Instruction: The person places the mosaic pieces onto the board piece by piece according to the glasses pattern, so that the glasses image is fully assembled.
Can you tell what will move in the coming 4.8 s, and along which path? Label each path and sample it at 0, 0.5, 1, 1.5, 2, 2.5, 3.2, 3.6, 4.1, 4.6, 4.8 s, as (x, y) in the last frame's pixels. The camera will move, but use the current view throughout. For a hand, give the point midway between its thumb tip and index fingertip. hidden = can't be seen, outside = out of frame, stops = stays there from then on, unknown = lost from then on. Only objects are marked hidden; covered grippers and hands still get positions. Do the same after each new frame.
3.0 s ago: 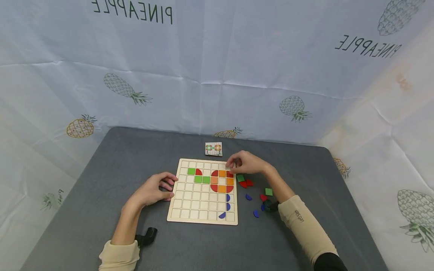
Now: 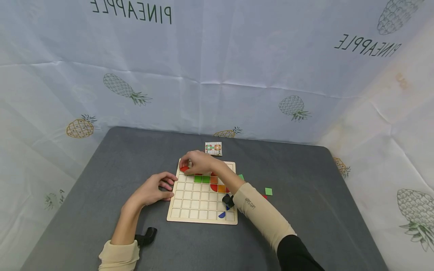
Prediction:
red quarter-circle tile: (243, 184) (243, 184) (243, 184) (243, 184) (243, 184) (243, 185) (242, 186) (243, 184) (232, 179) (203, 177) (191, 179)
right hand: (181, 172) (181, 173) (184, 171) (207, 168) (234, 178) (245, 189) (244, 189) (245, 188) (233, 182) (204, 181) (193, 183)

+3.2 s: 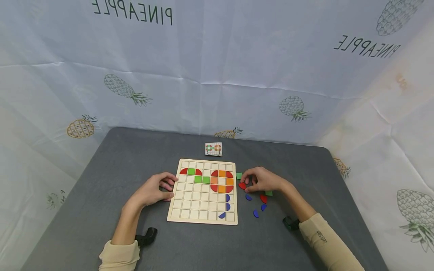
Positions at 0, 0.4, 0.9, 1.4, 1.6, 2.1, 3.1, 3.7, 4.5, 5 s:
red quarter-circle tile: (242, 186) (243, 184) (233, 179) (203, 177) (192, 179) (183, 179) (238, 184) (242, 187) stops
green square tile: (239, 175) (239, 175) (239, 175) (239, 175) (239, 175) (239, 175) hidden (242, 175) (194, 175) (183, 177)
right hand: (244, 190) (245, 188) (233, 182) (204, 182) (193, 183) (183, 182) (238, 186) (240, 177) (192, 178) (179, 181)

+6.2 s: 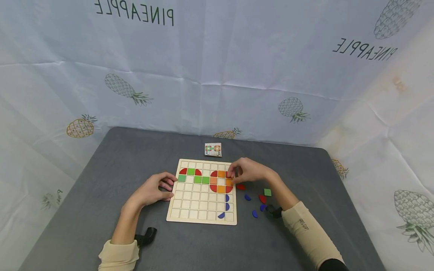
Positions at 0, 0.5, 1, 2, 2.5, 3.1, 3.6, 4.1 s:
red quarter-circle tile: (241, 187) (240, 187) (239, 182) (186, 183) (180, 186) stops
right hand: (229, 182) (241, 190) (238, 186) (184, 188) (177, 190) (178, 188) (194, 185) (231, 183)

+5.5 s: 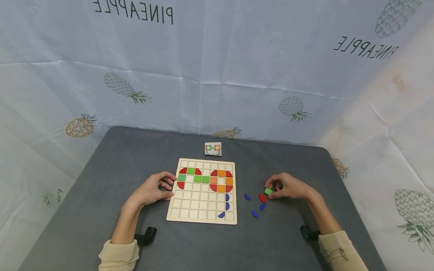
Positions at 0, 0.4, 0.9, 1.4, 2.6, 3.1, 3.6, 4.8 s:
green square tile: (269, 191) (249, 183) (212, 179) (190, 183) stops
red quarter-circle tile: (263, 198) (263, 198) (263, 198) (263, 198) (263, 198) (263, 197) (262, 196) (246, 189)
right hand: (268, 195) (248, 187) (209, 182) (188, 188) (222, 184) (255, 198) (264, 200) (246, 193)

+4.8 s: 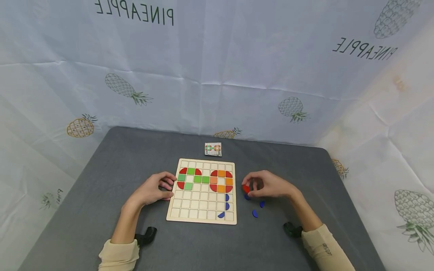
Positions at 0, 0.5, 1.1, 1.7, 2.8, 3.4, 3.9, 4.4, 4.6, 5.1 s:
red quarter-circle tile: (246, 189) (211, 187) (198, 188) stops
blue semicircle tile: (247, 197) (247, 197) hidden hidden (248, 197) (245, 195) (217, 190) (184, 194) (179, 194) (180, 194)
right hand: (245, 193) (209, 190) (196, 190) (196, 186) (247, 199) (245, 198) (217, 195) (184, 199) (179, 198) (176, 199)

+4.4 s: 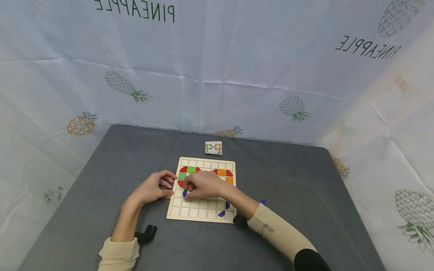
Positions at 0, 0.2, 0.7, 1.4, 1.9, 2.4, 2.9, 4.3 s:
blue semicircle tile: (262, 202) (262, 202) (262, 202) hidden hidden (264, 202) (250, 195) (180, 202)
right hand: (184, 198) (179, 197) (177, 198) (198, 195) (244, 203) (263, 207) (250, 200) (177, 209)

